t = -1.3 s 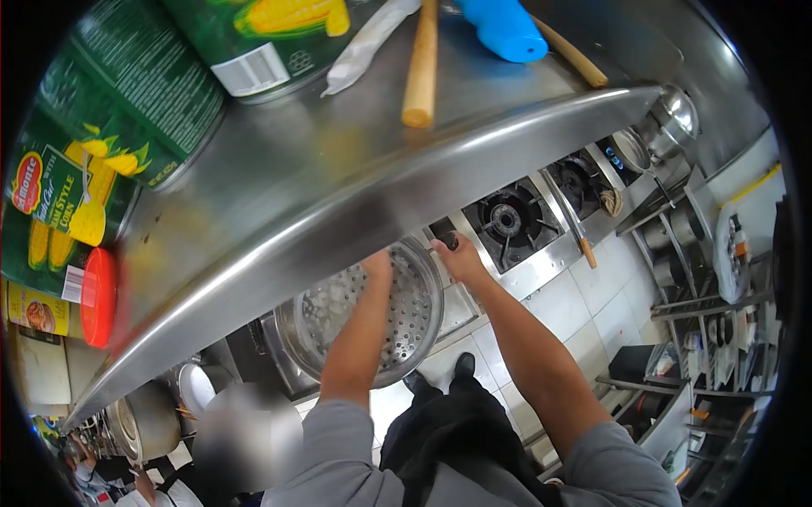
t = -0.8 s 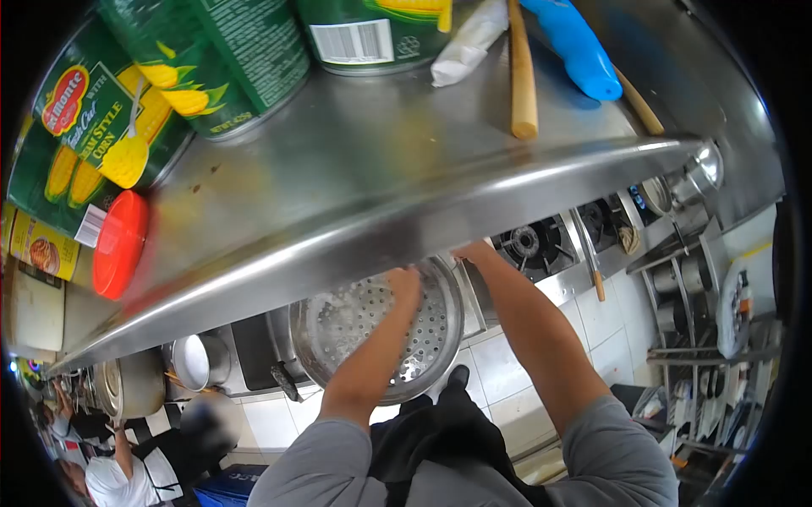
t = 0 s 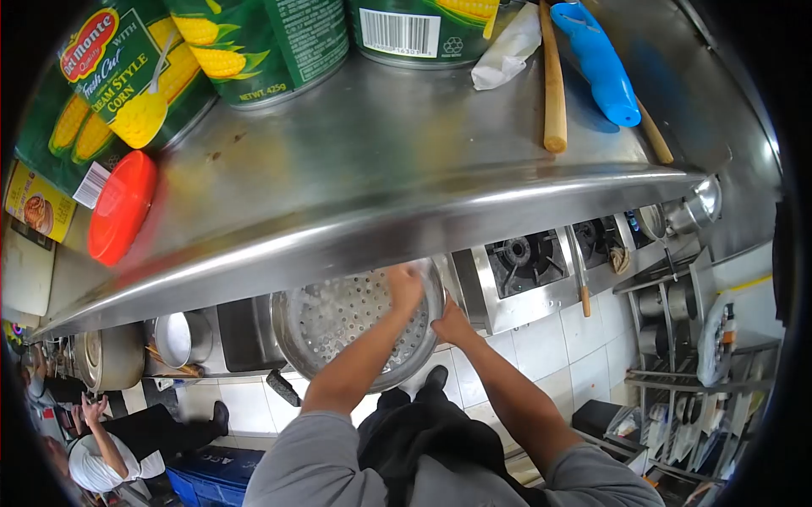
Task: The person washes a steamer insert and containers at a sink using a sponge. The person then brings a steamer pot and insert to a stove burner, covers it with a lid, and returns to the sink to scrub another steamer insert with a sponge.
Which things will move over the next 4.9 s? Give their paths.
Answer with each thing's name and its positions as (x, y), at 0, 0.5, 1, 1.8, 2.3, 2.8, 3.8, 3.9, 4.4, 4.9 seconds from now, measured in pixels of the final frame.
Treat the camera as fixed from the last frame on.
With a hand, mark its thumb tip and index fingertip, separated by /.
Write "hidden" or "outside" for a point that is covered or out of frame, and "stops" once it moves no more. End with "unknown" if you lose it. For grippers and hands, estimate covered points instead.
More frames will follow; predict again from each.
perforated metal steamer insert: (360, 314) (362, 319) (358, 321) (364, 323) (364, 326) (360, 324) (365, 318) (361, 319) (374, 322) (377, 301)
soapy sponge: (414, 270) (408, 247) (409, 268) (421, 276) (410, 271) (400, 262) (383, 246) (338, 251) (366, 259) (452, 275)
left hand: (417, 265)/(415, 257) (408, 253)/(412, 247) (409, 277)/(413, 264) (424, 282)/(417, 272) (406, 267)/(409, 260) (369, 232)/(372, 231) (386, 256)/(374, 242) (345, 241)/(331, 235) (369, 251)/(363, 242) (452, 279)/(451, 264)
right hand: (435, 319)/(442, 285) (440, 309)/(441, 274) (434, 302)/(432, 273) (439, 326)/(447, 294) (435, 294)/(434, 262) (431, 290)/(432, 260) (434, 276)/(429, 248) (428, 275)/(421, 247) (458, 281)/(465, 260) (472, 301)/(470, 315)

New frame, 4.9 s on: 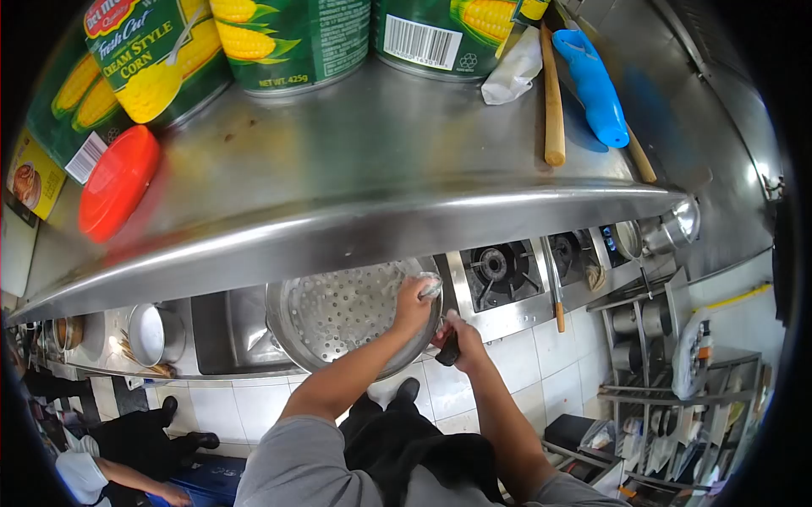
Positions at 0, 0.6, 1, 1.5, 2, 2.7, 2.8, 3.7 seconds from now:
perforated metal steamer insert: (354, 309) (360, 327) (361, 330) (358, 321) (360, 313) (358, 320) (358, 317) (339, 315)
soapy sponge: (430, 286) hidden hidden hidden (435, 285) (423, 318) (421, 322) (389, 252)
right hand: (450, 313)/(447, 326) (450, 312)/(450, 322) (453, 312)/(451, 322) (453, 308)/(453, 317) (455, 299)/(455, 305) (453, 284)/(453, 293) (452, 275)/(453, 284) (417, 325)/(428, 289)

